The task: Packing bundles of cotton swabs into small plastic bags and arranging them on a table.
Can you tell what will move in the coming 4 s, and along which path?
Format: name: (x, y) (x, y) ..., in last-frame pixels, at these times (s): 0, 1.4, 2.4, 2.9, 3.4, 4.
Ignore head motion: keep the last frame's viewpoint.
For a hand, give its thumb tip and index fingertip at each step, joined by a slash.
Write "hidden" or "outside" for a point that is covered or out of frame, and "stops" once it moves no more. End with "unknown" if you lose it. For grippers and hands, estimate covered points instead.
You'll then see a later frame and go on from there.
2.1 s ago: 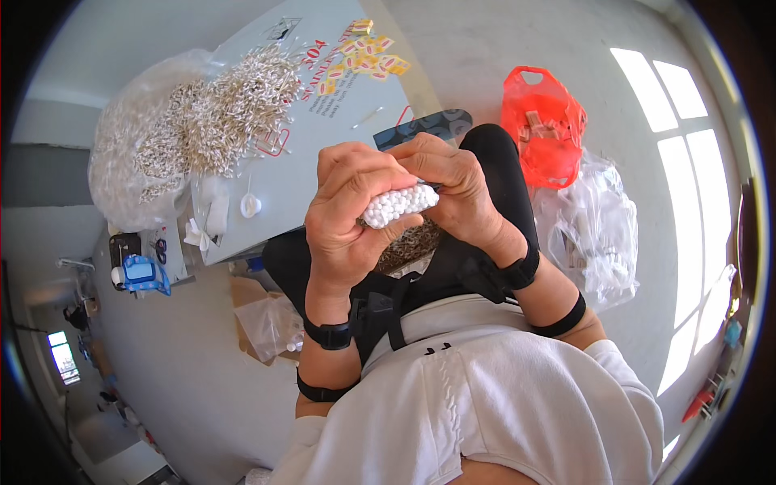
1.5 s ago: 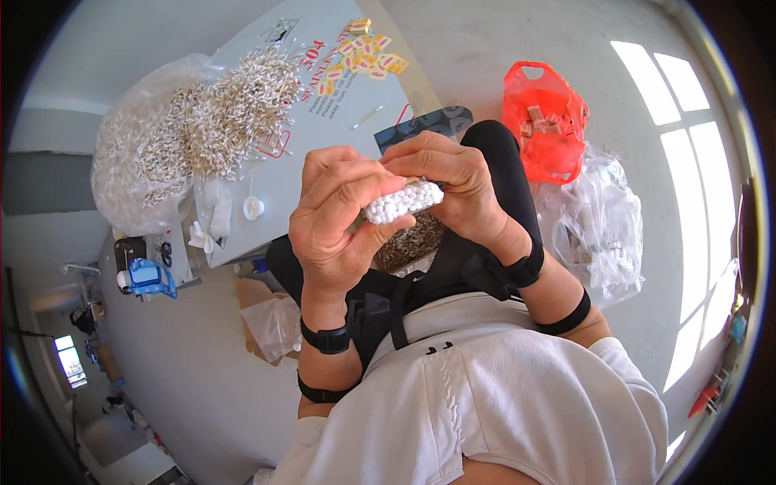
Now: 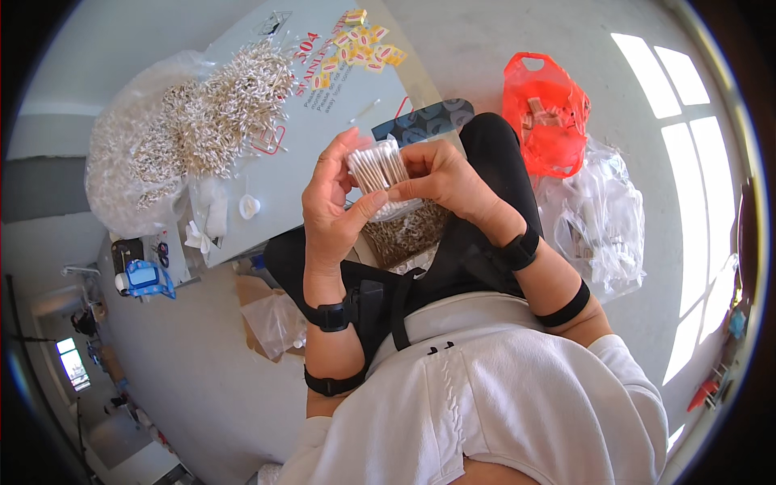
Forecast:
small clear bag of cotton swabs: (380, 172) (393, 191) (389, 164) (383, 158) stops
left hand: (388, 191)/(366, 139) (406, 201)/(388, 175) (380, 152)/(385, 149) (373, 153)/(382, 150) (380, 164)/(374, 157) (375, 161)/(372, 154)
right hand: (390, 193)/(388, 176) (405, 192)/(386, 171) (387, 157)/(386, 156) (390, 151)/(387, 150) (396, 153)/(394, 148) (391, 154)/(394, 151)

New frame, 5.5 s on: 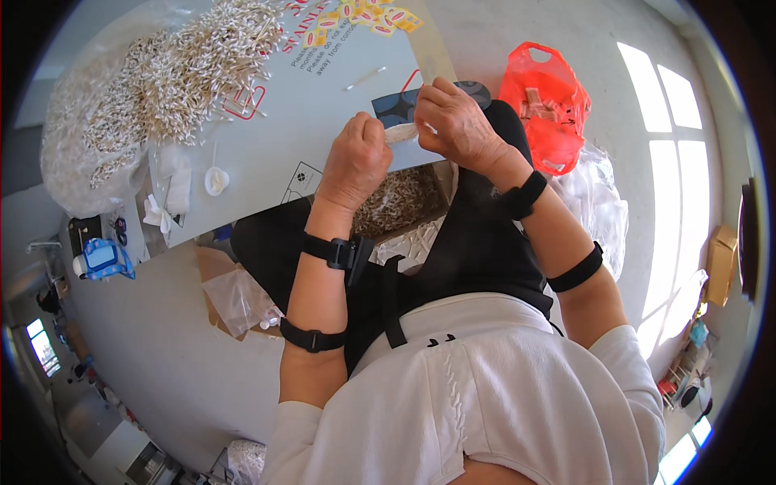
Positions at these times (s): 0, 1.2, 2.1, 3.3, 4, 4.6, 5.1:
small clear bag of cotton swabs: (400, 133) (399, 137) (394, 140) (397, 142) (417, 175) (423, 190) (420, 187)
left hand: (377, 139)/(376, 135) (394, 139)/(385, 136) (370, 151)/(374, 150) (398, 184)/(395, 177) (423, 229)/(414, 217) (389, 203)/(405, 181) (402, 194)/(420, 154)
right hand: (428, 124)/(428, 118) (410, 135)/(417, 129) (415, 146)/(418, 137) (453, 170)/(455, 159) (419, 190)/(410, 153) (419, 195)/(413, 161) (424, 188)/(419, 155)

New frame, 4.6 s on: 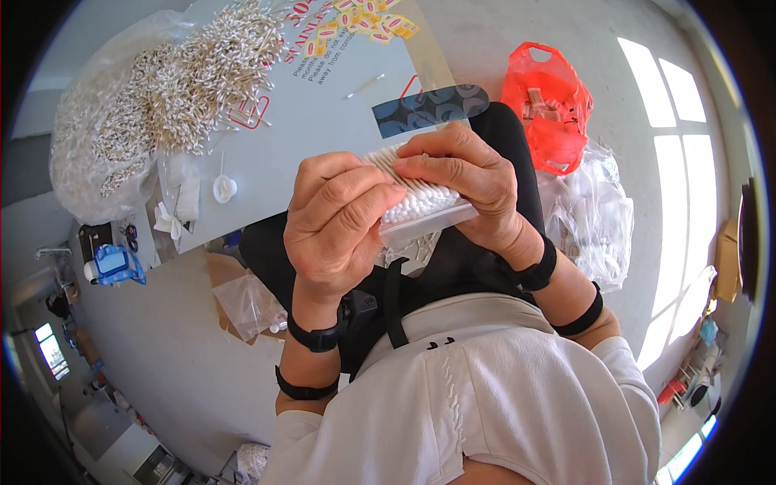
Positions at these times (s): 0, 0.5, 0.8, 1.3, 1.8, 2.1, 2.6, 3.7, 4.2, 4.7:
small clear bag of cotton swabs: (416, 194) (414, 191) (406, 196) (400, 187) (392, 187) (406, 167) (374, 157) (373, 172) stops
left hand: (385, 208)/(397, 187) (398, 199)/(410, 160) (391, 188)/(408, 162) (392, 170)/(385, 137) (395, 171)/(392, 139) (396, 175)/(387, 143) (408, 169)/(380, 118) (396, 188)/(381, 150) (408, 187)/(389, 150) (408, 184)/(390, 153)
right hand: (413, 199)/(405, 167) (419, 192)/(410, 161) (423, 186)/(411, 160) (427, 191)/(402, 160) (419, 191)/(400, 167) (421, 179)/(416, 154) (403, 191)/(401, 165) (398, 181)/(393, 159) (402, 179)/(394, 156) (405, 181)/(397, 157)

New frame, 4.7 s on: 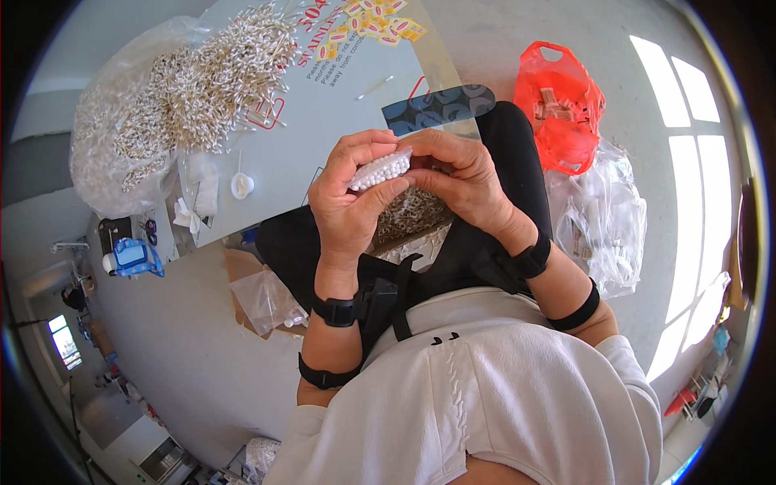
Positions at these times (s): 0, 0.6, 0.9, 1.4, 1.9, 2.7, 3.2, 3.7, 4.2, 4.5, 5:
small clear bag of cotton swabs: (381, 170) (390, 173) (392, 163) (395, 175) (397, 179) (397, 169) (404, 174) (398, 147) (405, 148) (404, 134) (408, 132)
left hand: (410, 179)/(393, 150) (413, 179)/(391, 160) (400, 177)/(382, 152) (384, 163)/(383, 154) (392, 167)/(390, 158) (406, 172)/(393, 161) (391, 159)/(386, 150) (382, 144)/(379, 147) (395, 139)/(395, 134) (391, 127)/(390, 123) (401, 120)/(404, 125)
right hand: (408, 177)/(400, 154) (412, 177)/(405, 158) (411, 174)/(411, 161) (418, 161)/(410, 153) (421, 165)/(410, 155) (412, 176)/(419, 167) (415, 177)/(419, 163) (415, 153)/(420, 150) (415, 140)/(413, 133) (418, 133)/(421, 133) (416, 125)/(417, 133)

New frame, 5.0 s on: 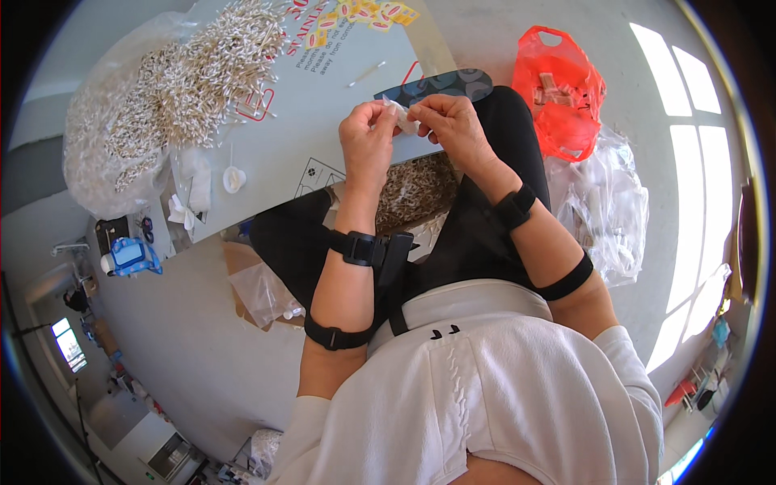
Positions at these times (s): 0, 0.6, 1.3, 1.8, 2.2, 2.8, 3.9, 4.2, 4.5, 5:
small clear bag of cotton swabs: (401, 119) (416, 108) (429, 109) (416, 106) (406, 100) (426, 119) (417, 107) stops
left hand: (394, 107)/(397, 111) (409, 101)/(415, 104) (425, 137)/(424, 109) (416, 142)/(417, 107) (397, 100)/(385, 92) (403, 116)/(397, 106) (422, 120)/(411, 119) (420, 120)/(410, 121) (418, 119)/(410, 120) (423, 123)/(411, 121)
right hand: (410, 112)/(411, 119) (420, 108)/(429, 117) (443, 110)/(448, 120) (438, 111)/(441, 118) (437, 117)/(439, 122) (431, 117)/(435, 127) (429, 108)/(422, 121) stops

